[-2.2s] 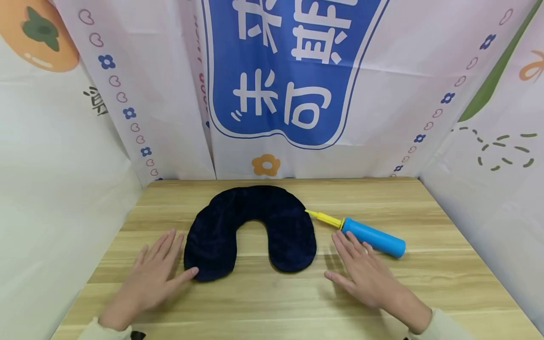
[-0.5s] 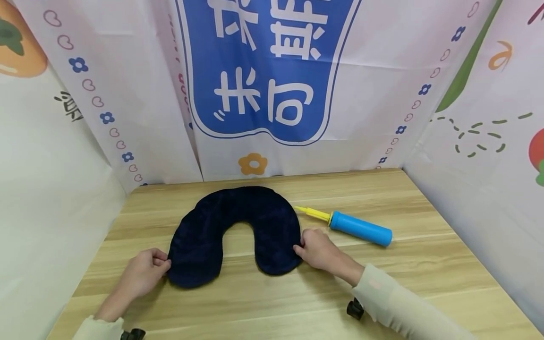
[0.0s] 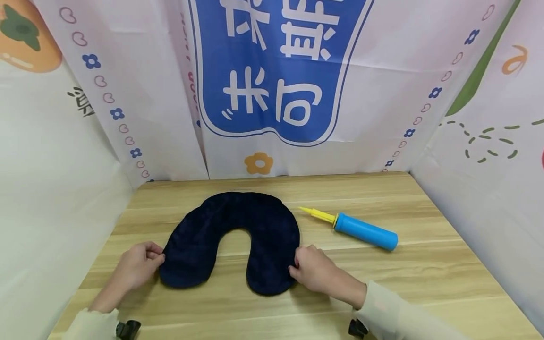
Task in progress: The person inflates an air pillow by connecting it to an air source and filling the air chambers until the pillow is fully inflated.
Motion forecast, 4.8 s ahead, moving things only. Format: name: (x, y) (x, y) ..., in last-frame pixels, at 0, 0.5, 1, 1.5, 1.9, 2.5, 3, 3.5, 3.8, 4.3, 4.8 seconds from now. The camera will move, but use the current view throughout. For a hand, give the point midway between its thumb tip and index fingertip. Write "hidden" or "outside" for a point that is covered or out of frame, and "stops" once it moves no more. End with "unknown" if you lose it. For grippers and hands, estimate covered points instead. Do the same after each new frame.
navy U-shaped inflatable neck pillow: (238, 212) (239, 214) (240, 213) (255, 215) (263, 217) (268, 219) (281, 231) (281, 238) (276, 243) (267, 247) (266, 248)
right hand: (288, 271) (290, 265) (294, 245) (295, 271) (303, 239) (300, 245) (306, 254) (301, 245) (293, 254) (280, 272) (275, 299)

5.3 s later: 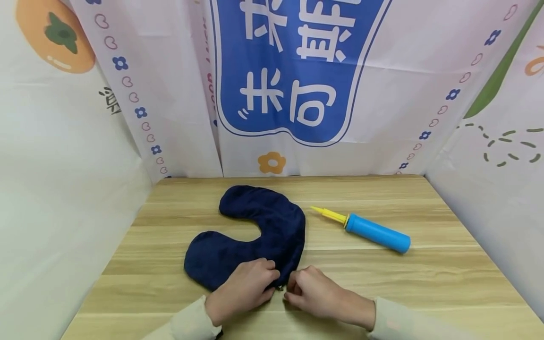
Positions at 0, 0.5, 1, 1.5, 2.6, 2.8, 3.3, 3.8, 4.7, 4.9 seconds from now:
left hand: (267, 287) (267, 277) (266, 262) (266, 261) (267, 267) (267, 269) (269, 271) (277, 270) (262, 271) (264, 268)
right hand: (278, 294) (275, 280) (270, 267) (271, 265) (280, 267) (284, 267) (289, 265) (289, 267) (296, 259) (291, 257)

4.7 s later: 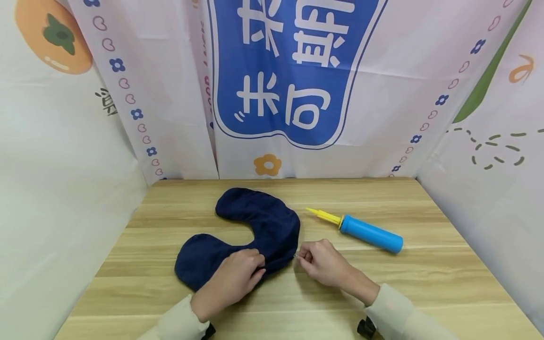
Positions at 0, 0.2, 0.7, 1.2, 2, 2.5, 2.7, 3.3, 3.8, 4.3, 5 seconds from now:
navy U-shaped inflatable neck pillow: (271, 246) (270, 244) (269, 245) (265, 247) (266, 253) (266, 256) (266, 257) (267, 259) (264, 259) (256, 248) (255, 251)
left hand: (258, 272) (260, 268) (275, 264) (265, 268) (277, 255) (279, 262) (277, 265) (246, 289) (226, 284) (212, 250) (249, 258)
right hand: (291, 259) (287, 257) (289, 258) (293, 243) (293, 248) (298, 232) (296, 230) (288, 234) (288, 234) (288, 230) (281, 227)

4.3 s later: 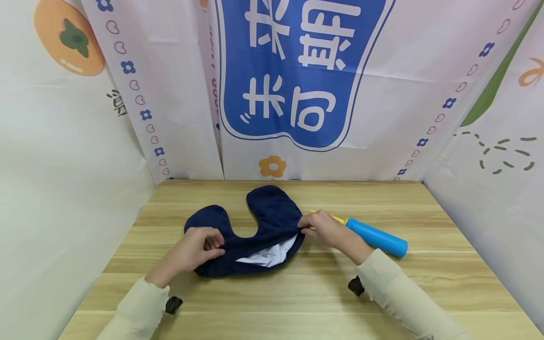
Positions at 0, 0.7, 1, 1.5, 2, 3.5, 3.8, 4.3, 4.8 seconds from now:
navy U-shaped inflatable neck pillow: (259, 248) (258, 251) (262, 251) (261, 251) (262, 252) (255, 234) stops
blue hand pump with yellow nozzle: (366, 236) (366, 236) (366, 236) (364, 234) (364, 235) (335, 229) (327, 236) (325, 242) (323, 245)
left hand: (216, 249) (253, 258) (255, 255) (257, 258) (259, 261) (259, 231) (260, 225) stops
right hand: (292, 231) (285, 228) (289, 229) (338, 223) (363, 238) (336, 234) (328, 241) (325, 246) (323, 250)

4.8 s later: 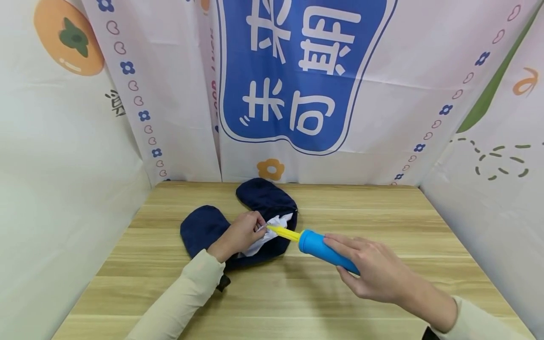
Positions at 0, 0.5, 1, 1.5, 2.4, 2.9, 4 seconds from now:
navy U-shaped inflatable neck pillow: (253, 235) (254, 237) (254, 236) (253, 237) (250, 233) (245, 232) (228, 223)
blue hand pump with yellow nozzle: (322, 248) (321, 252) (319, 256) (317, 257) (306, 249) (298, 249) (306, 261)
left hand: (259, 229) (259, 228) (259, 230) (258, 230) (255, 228) (263, 227) (249, 210)
right hand: (322, 254) (321, 257) (318, 262) (318, 264) (307, 256) (297, 255) (311, 274)

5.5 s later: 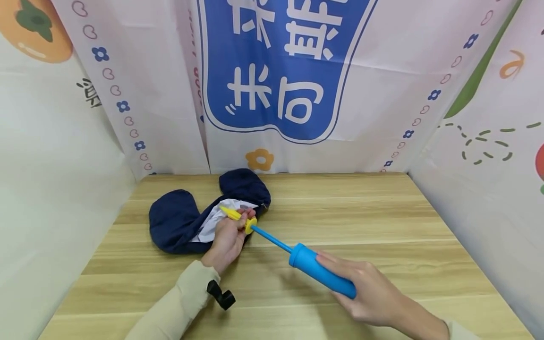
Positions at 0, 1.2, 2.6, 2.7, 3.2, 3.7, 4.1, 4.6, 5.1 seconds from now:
blue hand pump with yellow nozzle: (307, 261) (312, 265) (304, 259) (293, 256) (285, 254) (305, 262) (268, 246) (314, 264) (273, 246)
right hand: (311, 272) (317, 274) (309, 270) (296, 265) (287, 263) (309, 272) (272, 254) (319, 273) (276, 254)

